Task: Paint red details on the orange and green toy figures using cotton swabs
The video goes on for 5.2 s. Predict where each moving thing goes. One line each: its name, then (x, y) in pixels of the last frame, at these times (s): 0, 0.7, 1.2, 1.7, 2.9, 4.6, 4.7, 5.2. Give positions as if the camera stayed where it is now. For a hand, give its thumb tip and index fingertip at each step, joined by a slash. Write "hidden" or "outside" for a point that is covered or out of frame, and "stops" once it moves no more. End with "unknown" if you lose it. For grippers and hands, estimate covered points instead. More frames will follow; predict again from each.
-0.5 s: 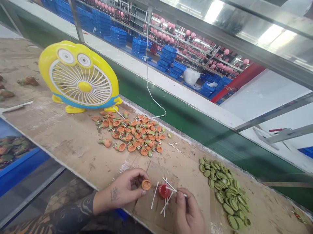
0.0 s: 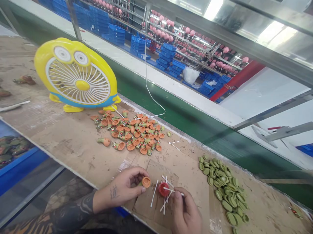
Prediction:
orange and green toy figure: (146, 182) (145, 183) (144, 178) (143, 182) (140, 174) (144, 179) stops
white cotton swab: (174, 191) (165, 189) (170, 191) (160, 191) hidden hidden (157, 190) (154, 190)
left hand: (145, 191)/(148, 179) (146, 190)/(151, 180) (142, 186)/(151, 173) (139, 191)/(149, 180) (145, 189)/(147, 178) (143, 180)/(149, 169) stops
right hand: (176, 190)/(171, 191) (169, 192)/(164, 190) (174, 190)/(168, 191) (166, 194)/(161, 191) unknown

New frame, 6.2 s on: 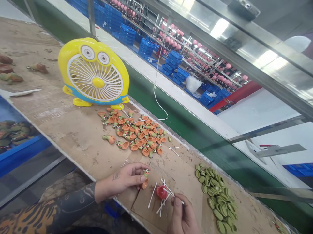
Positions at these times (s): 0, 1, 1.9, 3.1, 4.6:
orange and green toy figure: (145, 179) (146, 178) (147, 178) (143, 186) (143, 200)
green oval toy base: hidden (193, 211) (185, 211) (149, 188) (150, 201)
left hand: (148, 178)/(150, 171) (148, 176)/(149, 168) (147, 178)/(150, 170) (142, 199)/(142, 179) (144, 214)/(152, 197)
right hand: (176, 199)/(172, 197) (199, 216)/(195, 207) (185, 215)/(185, 205) (147, 194)/(150, 186) (147, 208)/(151, 196)

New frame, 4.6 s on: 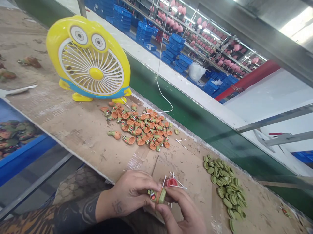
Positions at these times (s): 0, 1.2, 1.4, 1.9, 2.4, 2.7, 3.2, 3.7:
orange and green toy figure: (154, 196) (156, 196) (156, 193) (154, 190) (148, 177) (132, 158) (128, 156) (130, 154)
green oval toy base: (162, 196) (165, 198) (161, 195) (153, 189) (148, 176) (132, 157) (129, 156) (131, 153)
left hand: (157, 209)/(164, 193) (158, 211)/(161, 196) (160, 214)/(163, 189) (159, 192)/(159, 187) (153, 182)/(150, 176) (137, 163)/(136, 159) (132, 161)/(133, 158) (134, 159)/(133, 157)
right hand: (160, 204)/(163, 191) (164, 203)/(167, 194) (160, 204)/(163, 192) (199, 204)/(201, 200) (196, 200)/(193, 196) (195, 199)/(193, 194) (196, 200)/(193, 194) (199, 205)/(194, 196)

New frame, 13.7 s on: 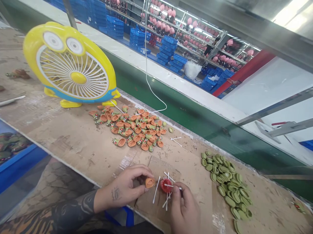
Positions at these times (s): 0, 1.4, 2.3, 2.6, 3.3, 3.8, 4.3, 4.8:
white cotton swab: (173, 187) (175, 191) (174, 191) (163, 189) (171, 188) (173, 187) (164, 187) (163, 185)
orange and green toy figure: (150, 183) (150, 180) (148, 181) (147, 182) (146, 182) (146, 174) (147, 177) (148, 178)
left hand: (147, 187)/(154, 182) (148, 185)/(153, 179) (145, 189)/(153, 179) (146, 190)/(154, 179) (147, 191)/(150, 179) (148, 184)/(148, 172) (149, 187)/(154, 170) (149, 186)/(154, 171)
right hand: (177, 186)/(172, 188) (179, 193)/(173, 192) (180, 194)/(175, 192) (168, 191)/(163, 189) (174, 190)/(170, 188) (176, 188)/(172, 188) (170, 189)/(165, 187) (169, 187)/(163, 186)

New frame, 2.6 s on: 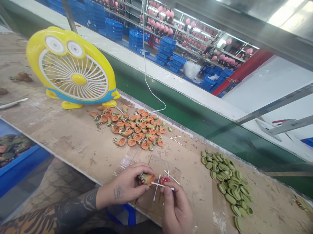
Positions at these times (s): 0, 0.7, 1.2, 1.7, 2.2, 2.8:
white cotton swab: (163, 186) (170, 184) (173, 184) (164, 184) (163, 182) (174, 184)
orange and green toy figure: (147, 179) (147, 179) (146, 172) (147, 175) stops
left hand: (146, 187)/(154, 177) (147, 188)/(150, 177) (148, 181)/(148, 170) (148, 184)/(153, 167) (149, 183)/(154, 169) (148, 175)/(153, 163)
right hand: (168, 187)/(163, 186) (174, 186)/(170, 185) (176, 185)/(172, 185) (170, 185)/(165, 184) (169, 183)/(163, 183) (178, 185)/(173, 182)

